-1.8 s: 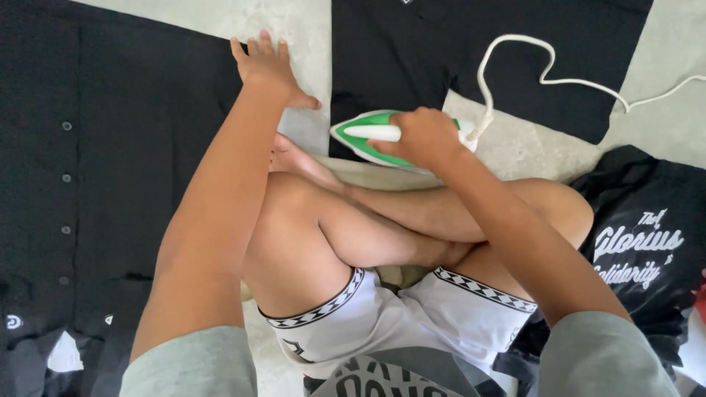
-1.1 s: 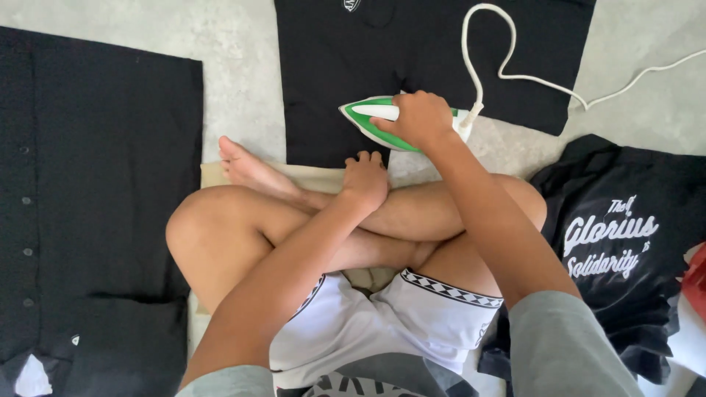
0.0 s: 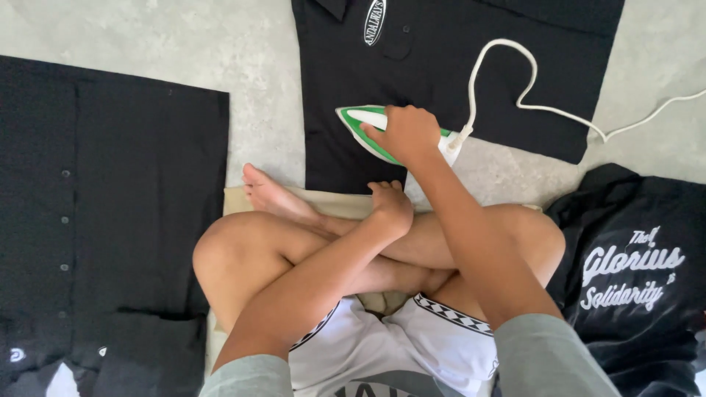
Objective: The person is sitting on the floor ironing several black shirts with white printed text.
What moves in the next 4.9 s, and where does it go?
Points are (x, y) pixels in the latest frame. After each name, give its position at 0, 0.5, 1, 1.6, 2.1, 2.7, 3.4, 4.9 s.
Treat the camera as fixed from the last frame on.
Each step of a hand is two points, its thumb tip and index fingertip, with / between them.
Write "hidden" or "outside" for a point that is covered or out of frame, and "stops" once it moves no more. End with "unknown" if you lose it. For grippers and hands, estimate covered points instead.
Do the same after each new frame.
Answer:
green and white clothes iron: (397, 135) (388, 130) (390, 144) (390, 137) (388, 143) (413, 111) (407, 108) (383, 104)
left hand: (397, 204)/(391, 195) (399, 203)/(392, 196) (399, 203)/(392, 198) (398, 206)/(394, 199) (398, 207)/(392, 200) (413, 206)/(397, 193) (396, 181)/(385, 166) (405, 180)/(391, 166)
right hand: (362, 127)/(391, 118) (357, 127)/(386, 116) (360, 144)/(382, 127) (360, 140)/(384, 122) (360, 151)/(377, 132) (384, 115)/(405, 97) (373, 102)/(398, 91) (349, 105)/(377, 94)

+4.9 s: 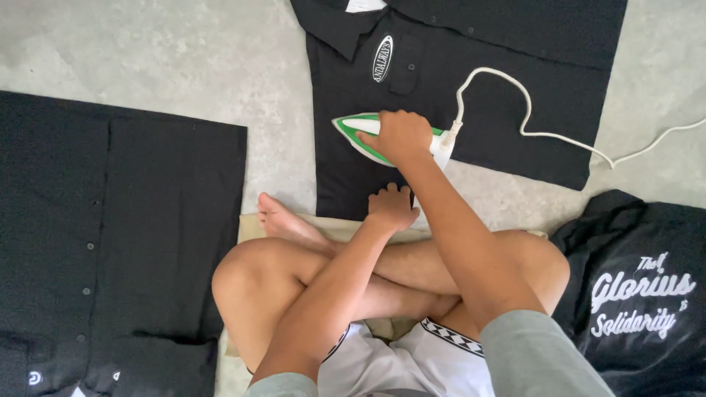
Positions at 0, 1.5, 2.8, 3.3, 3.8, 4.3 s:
green and white clothes iron: (392, 138) (376, 143) (363, 151) (367, 156) (377, 161) (375, 158)
right hand: (359, 139)/(386, 129) (345, 146)/(370, 132) (333, 165)/(354, 147) (339, 168)/(358, 150) (347, 174)/(367, 153) (346, 175)/(363, 148)

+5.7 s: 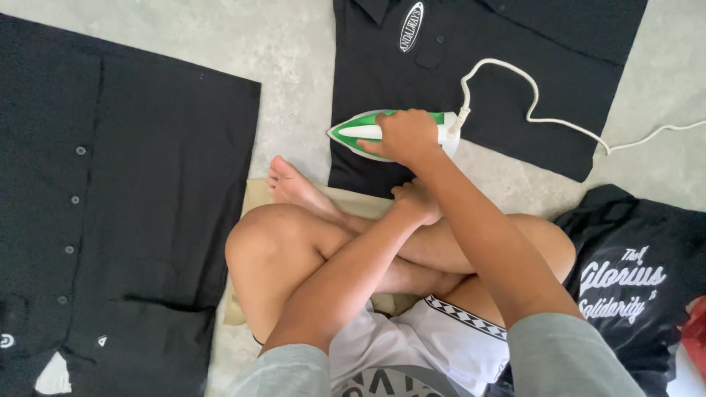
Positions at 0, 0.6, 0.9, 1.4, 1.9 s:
left hand: (432, 210)/(424, 185) (444, 203)/(426, 191) stops
right hand: (366, 147)/(387, 124) (366, 139)/(392, 123) (368, 142)/(393, 126) (366, 128)/(392, 115) (370, 128)/(397, 116)

